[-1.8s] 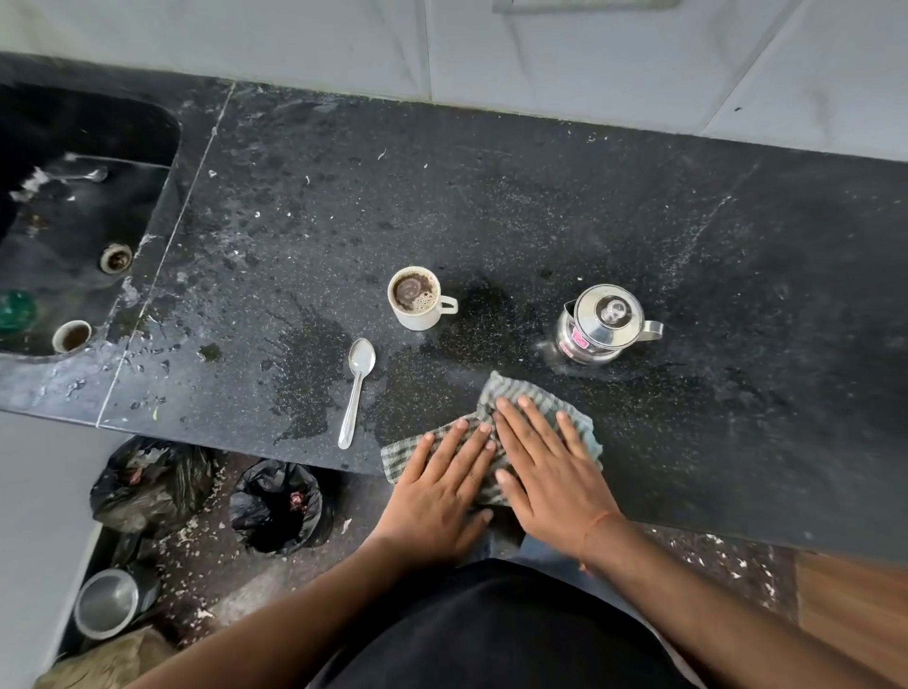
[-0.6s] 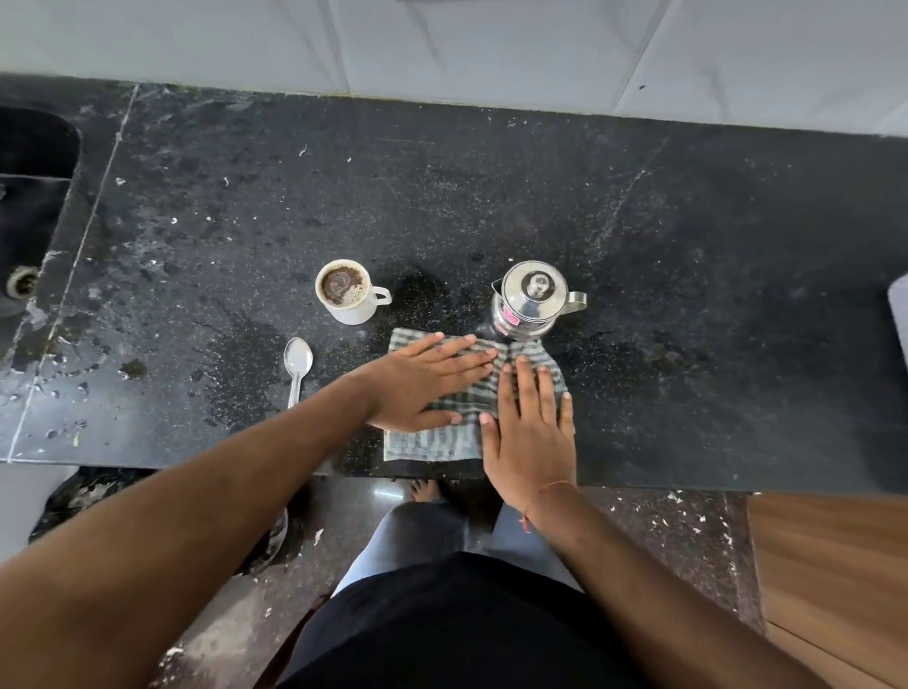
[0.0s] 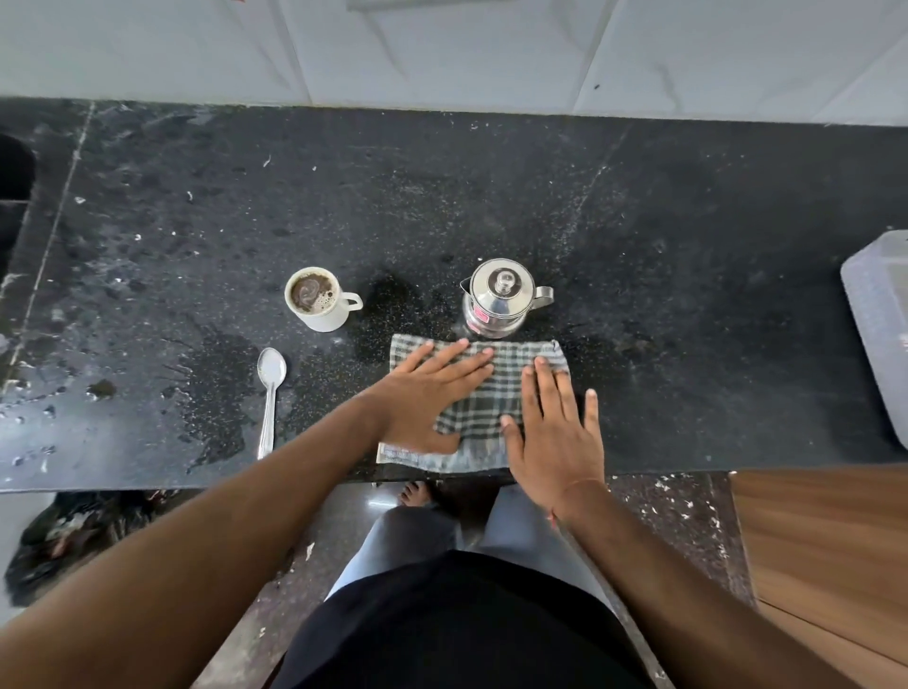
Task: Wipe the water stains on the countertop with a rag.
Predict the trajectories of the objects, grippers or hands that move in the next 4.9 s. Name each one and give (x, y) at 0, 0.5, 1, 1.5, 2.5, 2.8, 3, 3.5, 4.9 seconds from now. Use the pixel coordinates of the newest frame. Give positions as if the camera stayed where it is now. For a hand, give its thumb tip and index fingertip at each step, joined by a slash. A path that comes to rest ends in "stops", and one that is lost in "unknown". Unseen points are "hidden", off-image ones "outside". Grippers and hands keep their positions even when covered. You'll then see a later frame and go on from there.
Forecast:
green and white checkered rag: (477, 402) (478, 401) (504, 405) (497, 430) (495, 392) (507, 414) (542, 414) (639, 414) outside
left hand: (460, 440)/(489, 362) (457, 419)/(441, 366) (483, 424)/(460, 364) (478, 464)/(451, 399) (476, 405)/(448, 348) (488, 436)/(456, 377) (521, 434)/(491, 377) (641, 452)/(594, 376) outside/(851, 276)
right hand: (510, 414)/(534, 369) (484, 410)/(501, 361) (511, 412)/(528, 363) (504, 451)/(518, 398) (503, 402)/(513, 353) (517, 428)/(526, 376) (551, 425)/(563, 373) (657, 424)/(656, 379) outside

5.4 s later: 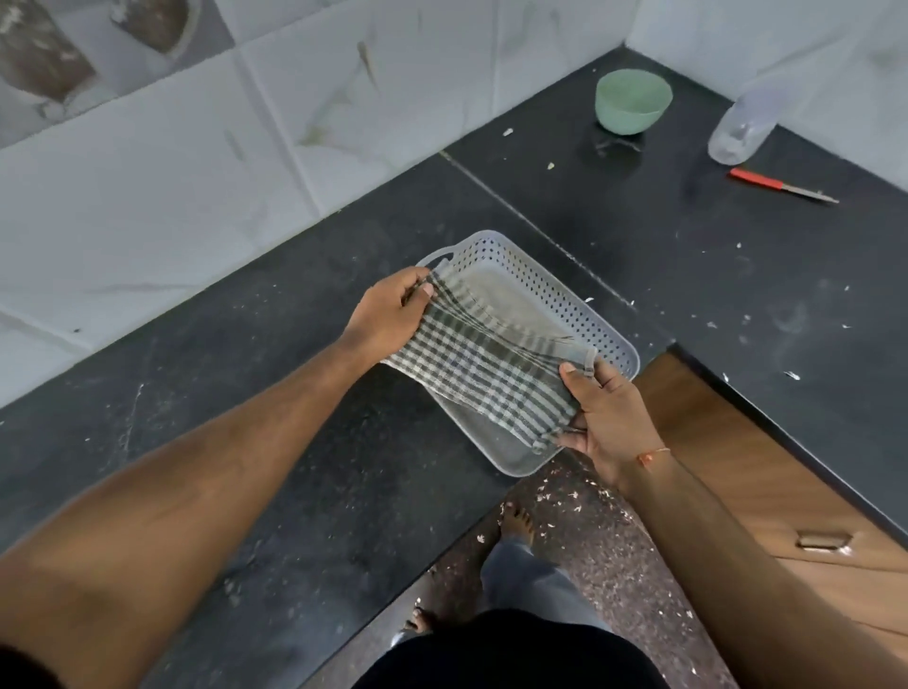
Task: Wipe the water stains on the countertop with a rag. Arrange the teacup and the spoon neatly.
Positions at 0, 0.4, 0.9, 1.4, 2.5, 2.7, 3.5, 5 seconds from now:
green and white checkered rag: (490, 362) (502, 332) (507, 335) (489, 340) (483, 360) (483, 359) (468, 400) hidden
small steel teapot: (7, 656) (7, 656) (7, 656) (7, 656) (7, 656) (7, 656) (7, 656) outside
left hand: (430, 284)/(440, 286) (465, 265)/(475, 262) (470, 290)/(475, 261) (519, 416)/(524, 401) (505, 412)/(442, 319) (506, 414)/(441, 317) (305, 470)/(266, 418) outside
right hand: (562, 367)/(553, 361) (551, 365)/(552, 359) (574, 361)/(574, 352) (567, 375)/(548, 375) (486, 349)/(486, 308) (490, 342)/(493, 303) (320, 463)/(303, 403) outside

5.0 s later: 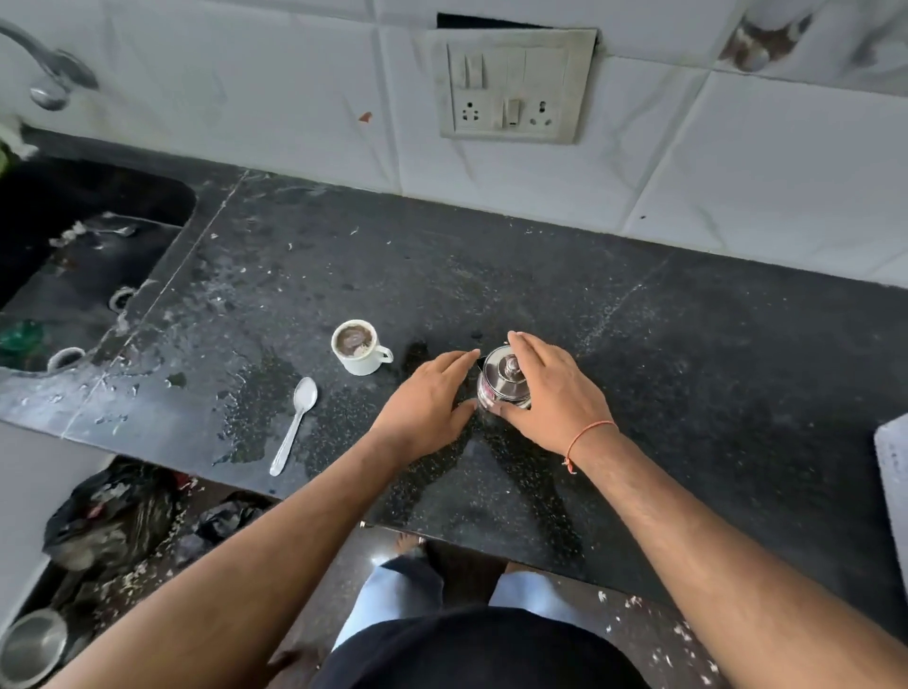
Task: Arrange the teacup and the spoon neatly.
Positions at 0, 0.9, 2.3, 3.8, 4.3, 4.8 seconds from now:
small steel teapot: (508, 381) (539, 441) (530, 439) stops
white teacup with tea: (357, 347) (357, 347) (357, 347) (389, 386) (419, 426) (422, 445)
left hand: (473, 398)/(472, 344) (512, 439)/(517, 405) (333, 372)/(324, 309) (371, 405)/(380, 364) (403, 446)/(409, 404) (407, 464)/(411, 420)
right hand: (494, 405)/(517, 332) (531, 472)/(545, 393) (371, 374)/(389, 317) (376, 411)/(392, 358) (409, 455)/(422, 395) (412, 472)/(424, 410)

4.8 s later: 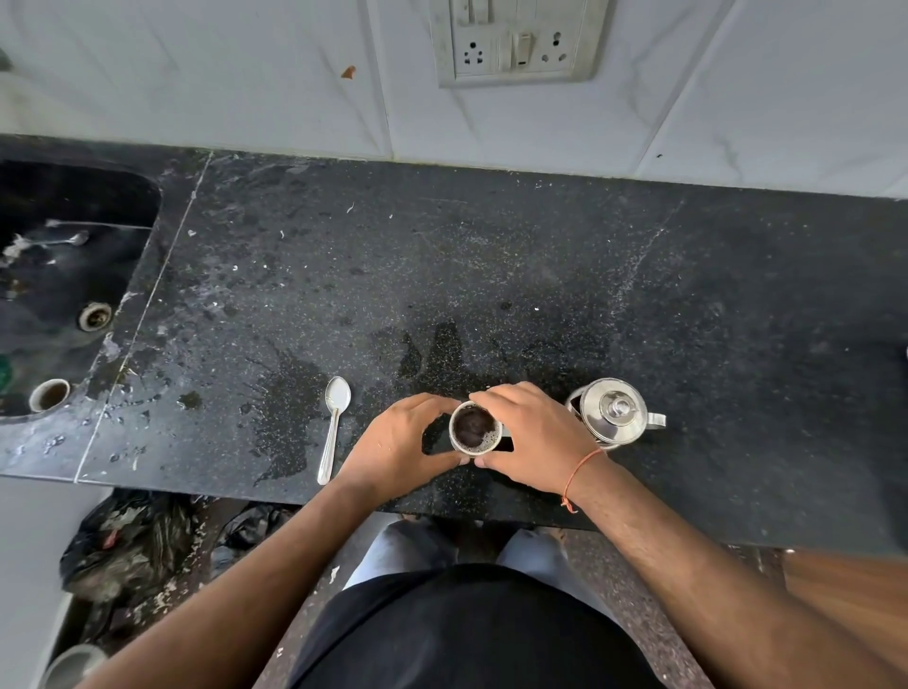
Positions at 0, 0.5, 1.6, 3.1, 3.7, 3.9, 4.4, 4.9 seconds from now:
small steel teapot: (610, 413) (610, 413) (593, 436) (576, 436) (576, 436) (576, 436) (562, 439) (578, 445)
steel spoon: (333, 423) (333, 423) (333, 423) (326, 426) (349, 427) (379, 424) (400, 424) (409, 391)
left hand: (469, 453)/(463, 406) (530, 437)/(520, 363) (572, 461)/(562, 399) (346, 415)/(334, 411) (352, 430)/(333, 448) (381, 426)/(363, 445) (409, 416)/(384, 437) (444, 425)/(432, 401)
right hand: (474, 460)/(474, 393) (542, 444)/(557, 357) (580, 476)/(588, 388) (430, 457)/(437, 396) (435, 465)/(444, 405) (444, 462)/(453, 400) (528, 467)/(552, 383) (558, 459)/(564, 389)

